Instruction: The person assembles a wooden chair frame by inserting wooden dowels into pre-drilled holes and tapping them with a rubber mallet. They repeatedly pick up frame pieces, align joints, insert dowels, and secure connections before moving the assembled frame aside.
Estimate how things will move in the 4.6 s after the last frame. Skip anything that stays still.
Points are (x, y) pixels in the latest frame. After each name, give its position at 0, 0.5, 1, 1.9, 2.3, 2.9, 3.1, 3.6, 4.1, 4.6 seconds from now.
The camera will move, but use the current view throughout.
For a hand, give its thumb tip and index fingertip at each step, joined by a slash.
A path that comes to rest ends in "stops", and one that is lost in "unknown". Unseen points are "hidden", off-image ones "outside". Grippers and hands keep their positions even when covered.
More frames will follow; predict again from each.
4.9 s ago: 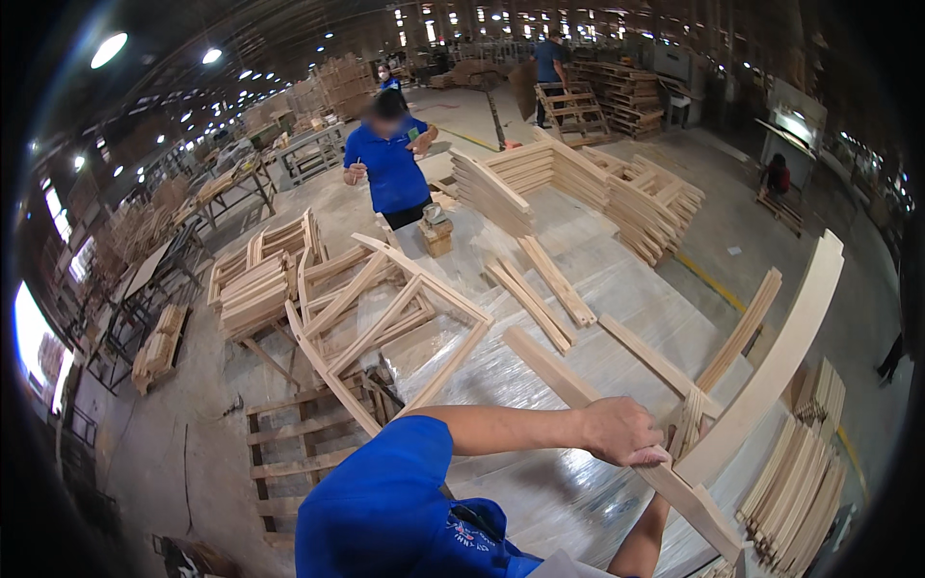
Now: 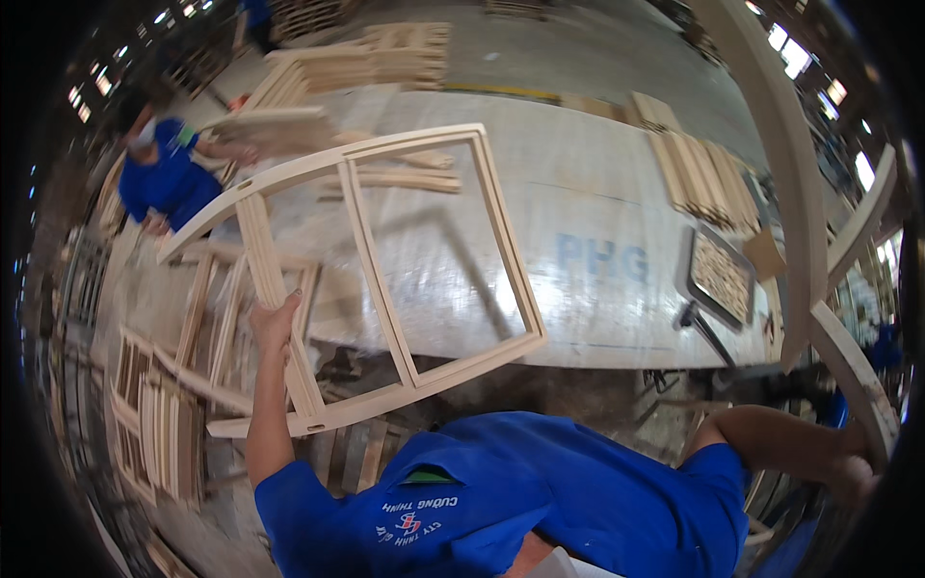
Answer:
H-shaped wooden chair leg assembly: hidden hidden (774, 548) (836, 401) (744, 312) outside outside (575, 61) (561, 68) (546, 103)
wooden chair back frame: (376, 275) (548, 210) (599, 233) (644, 230) (631, 205) stops
left hand: (301, 295)/(287, 291) (522, 191)/(507, 186) (590, 194)/(584, 203) (680, 233)/(697, 191) (719, 265)/(730, 238) (691, 81)/(664, 54) (641, 58)/(609, 41) (611, 127)/(586, 115) (612, 126)/(586, 113) (602, 137)/(579, 124)

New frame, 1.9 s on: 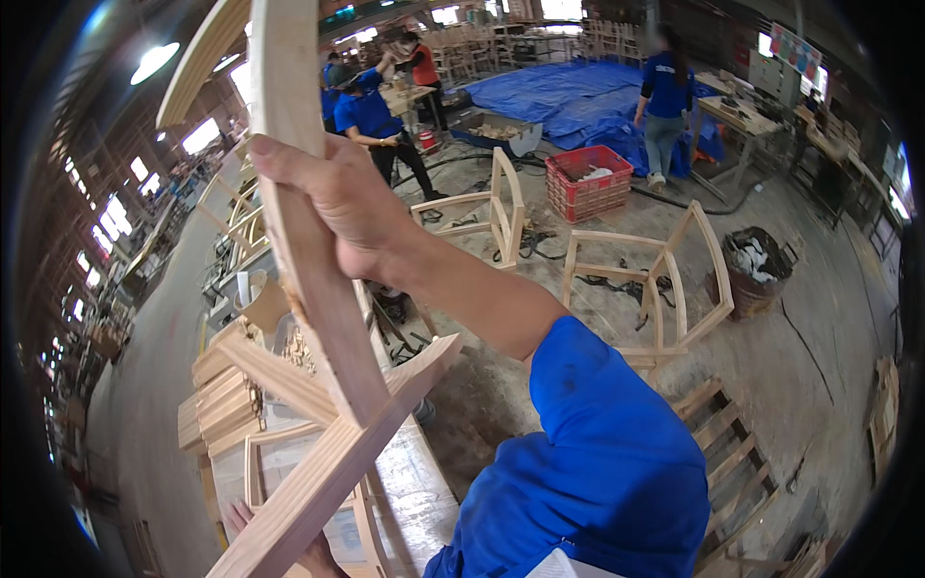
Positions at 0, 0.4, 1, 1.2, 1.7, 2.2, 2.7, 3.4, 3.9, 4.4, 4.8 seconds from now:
H-shaped wooden chair leg assembly: (325, 347) (318, 508) hidden hidden outside outside outside outside outside outside outside
wooden chair back frame: (303, 491) (290, 512) stops
black rubber mallet: (349, 379) (349, 379) (349, 379) (349, 379) hidden hidden hidden (337, 372) (351, 375) (137, 359) hidden
left hand: (288, 499)/(245, 499) (293, 489)/(265, 495) (174, 567)/outside outside outside outside outside outside outside (304, 576)/outside (311, 566)/outside
right hand: (262, 143)/(265, 161) (76, 265)/(87, 290) (193, 334)/(188, 333) (220, 469)/(202, 459) (187, 562)/(178, 549) (179, 559)/(172, 539) (197, 576)/(198, 563) (349, 372)/(341, 366) (366, 370)/(375, 367) (176, 322)/(192, 334) unknown

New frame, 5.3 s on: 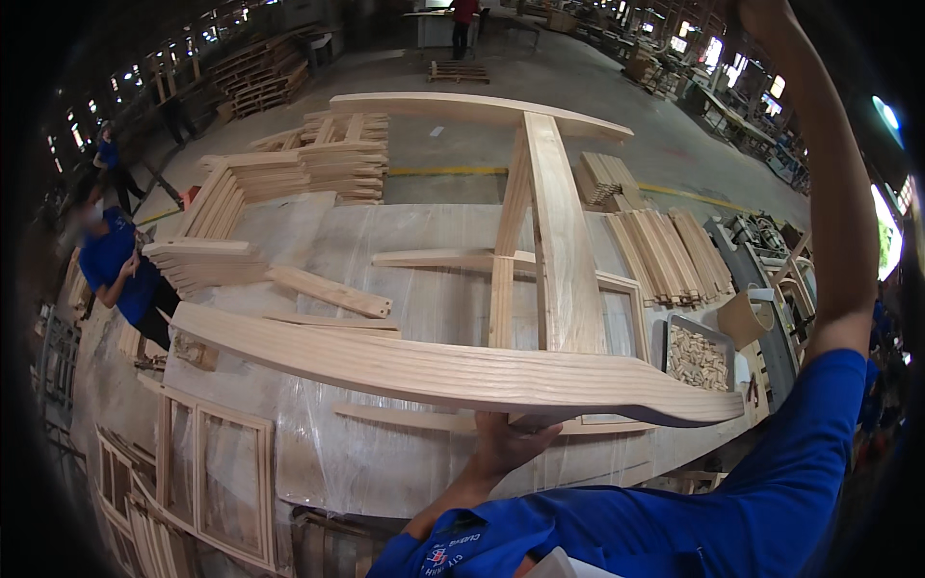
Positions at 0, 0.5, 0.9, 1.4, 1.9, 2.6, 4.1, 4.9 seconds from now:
H-shaped wooden chair leg assembly: (542, 289) (483, 277) (519, 326) (516, 301) (509, 314) (529, 290) (527, 315) (527, 315)
black rubber mallet: hidden hidden (786, 450) (552, 424) (552, 424) hidden (607, 497) (551, 550)
curved wooden slat: (335, 321) (335, 321) (335, 321) (335, 321) (335, 321) (335, 321) (335, 321) (347, 337)
left hand: (551, 415)/(531, 385) (544, 398)/(516, 360) (542, 402)/(536, 397) (546, 382)/(536, 383) (541, 380)/(529, 385) (544, 380)/(533, 381) (485, 418)/(472, 378) (334, 340)/(343, 313)
right hand: outside (732, 106)/(731, 134) (804, 476)/(779, 461) (559, 457)/(562, 461) (558, 452)/(562, 456) (753, 535)/(747, 532) (623, 529)/(630, 528) (538, 571)/(530, 575)

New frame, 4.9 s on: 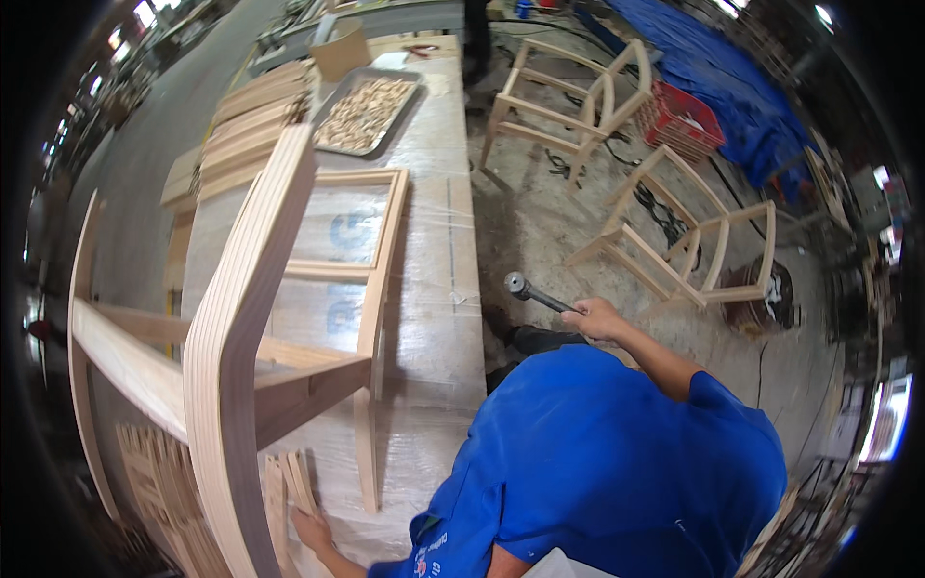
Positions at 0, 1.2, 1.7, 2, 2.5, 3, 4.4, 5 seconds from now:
black rubber mallet: (541, 296) (434, 120) (434, 127) stops
curved wooden slat: (299, 499) (381, 182) (400, 103) (408, 90) (508, 171) (521, 161) (388, 154) (390, 153)
curved wooden slat: (309, 494) (388, 176) (405, 110) (416, 90) (512, 164) (525, 156) hidden (400, 145)
left hand: (314, 507)/(287, 498) (418, 255)/(380, 247) (383, 46)/(347, 40) (436, 24)/(400, 21) (486, 108)/(470, 111) (487, 132)/(465, 131) (410, 185)/(394, 196) (402, 184)/(379, 185)
right hand: (561, 316)/(567, 321) (424, 162)/(419, 156) (361, 116)/(332, 96) (404, 127)/(388, 121) (500, 166)/(503, 167) (506, 172)/(493, 181) (372, 132)/(367, 135) (364, 122)/(363, 120)

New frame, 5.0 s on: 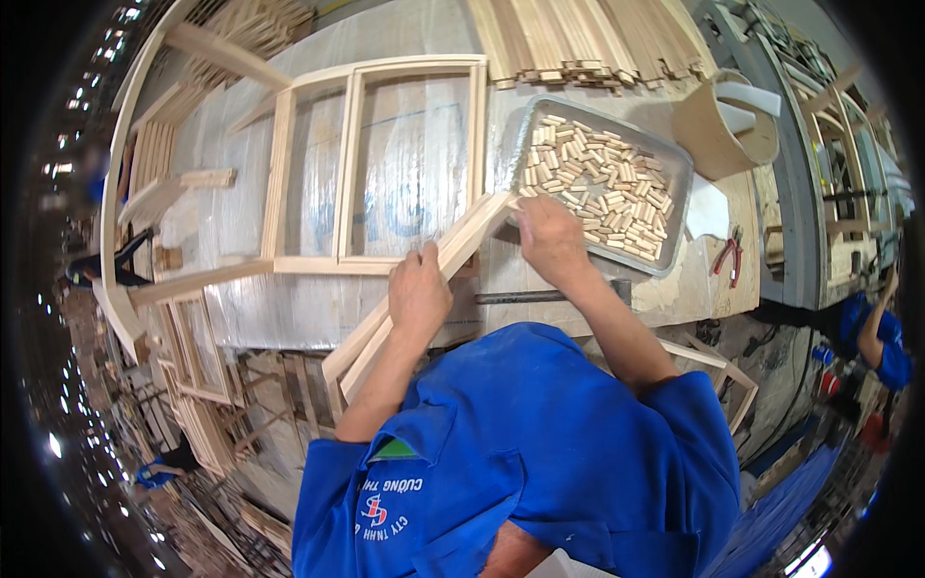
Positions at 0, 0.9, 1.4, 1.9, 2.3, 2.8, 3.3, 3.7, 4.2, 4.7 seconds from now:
curved wooden slat: (419, 282) (385, 297) (375, 291) (360, 287) (368, 310) (350, 322) (361, 332) (388, 324) (387, 284) (353, 250)
curved wooden slat: (429, 296) (402, 308) (376, 318) (366, 304) (357, 341) (345, 363) (354, 381) (376, 371) (377, 324) (361, 299)
small wooden dowel: (515, 207) hidden hidden (351, 170) (357, 167) hidden hidden hidden (405, 137) (332, 129)
small wooden dowel: hidden hidden hidden (403, 193) (433, 188) (381, 189) (396, 199) (414, 195) (440, 190) (471, 186)
left hand: (436, 278)/(432, 249) (411, 309)/(415, 289) (404, 261)/(421, 259) (372, 285)/(402, 282) (399, 302)/(413, 288) (376, 309)/(382, 293) (385, 326)/(398, 314) (420, 322)/(430, 308) (422, 269)/(435, 260) (377, 264)/(412, 257)
right hand: (520, 213)/(525, 209) (576, 190)/(579, 181) (550, 168)/(543, 154) (421, 199)/(422, 192) (446, 185)/(441, 184) (381, 191)/(388, 189) (399, 213)/(413, 197) (445, 215)/(457, 239) (611, 220)/(615, 226) (490, 204)/(489, 189)

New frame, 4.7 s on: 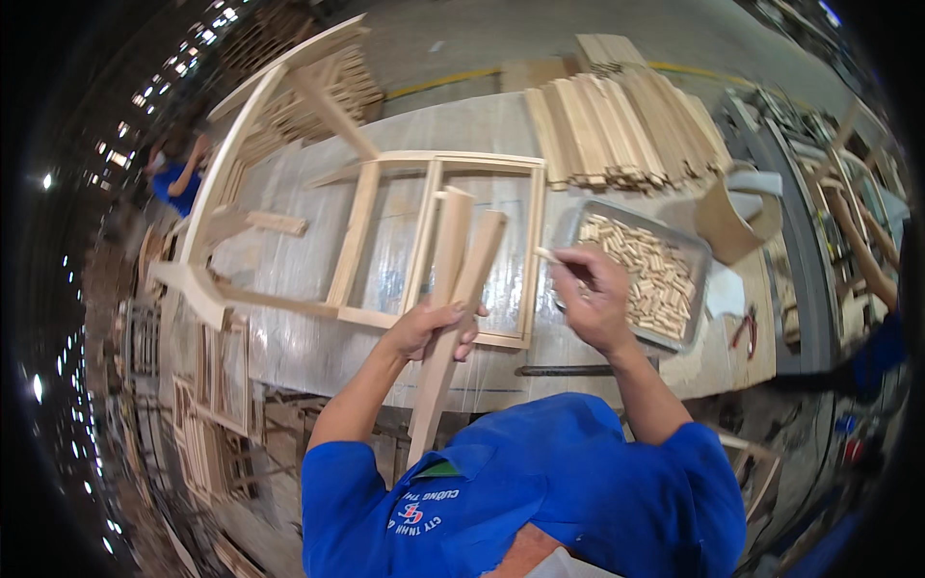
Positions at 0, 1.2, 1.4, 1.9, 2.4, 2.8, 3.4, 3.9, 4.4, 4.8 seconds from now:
curved wooden slat: (439, 296) (463, 296) (462, 287) (526, 231) (410, 322) (409, 374) (414, 441) stops
curved wooden slat: (455, 325) (488, 320) (484, 316) (557, 246) (689, 286) (680, 291) (666, 297) hidden hidden hidden
small wooden dowel: (439, 195) (463, 201) (462, 190) (473, 221) (481, 243) (487, 294) (436, 366) hidden hidden hidden
small wooden dowel: (545, 254) (544, 236) (545, 229) hidden hidden hidden hidden hidden hidden hidden
left hand: (462, 309)/(485, 312) (498, 327)/(499, 317) (494, 314)/(496, 308) (567, 226)/(554, 220) (458, 306)/(429, 297) (456, 352)/(436, 340) (438, 414)/(419, 418) (430, 415)/(423, 410) stops
right hand: (558, 270)/(559, 258) (554, 237)/(550, 240) (556, 234)/(550, 230) (516, 284)/(522, 273) (681, 276)/(698, 270) (674, 288)/(691, 273) (583, 377)/(579, 365) (560, 374)/(559, 347) (459, 386)/(453, 365) (457, 388)/(453, 370)

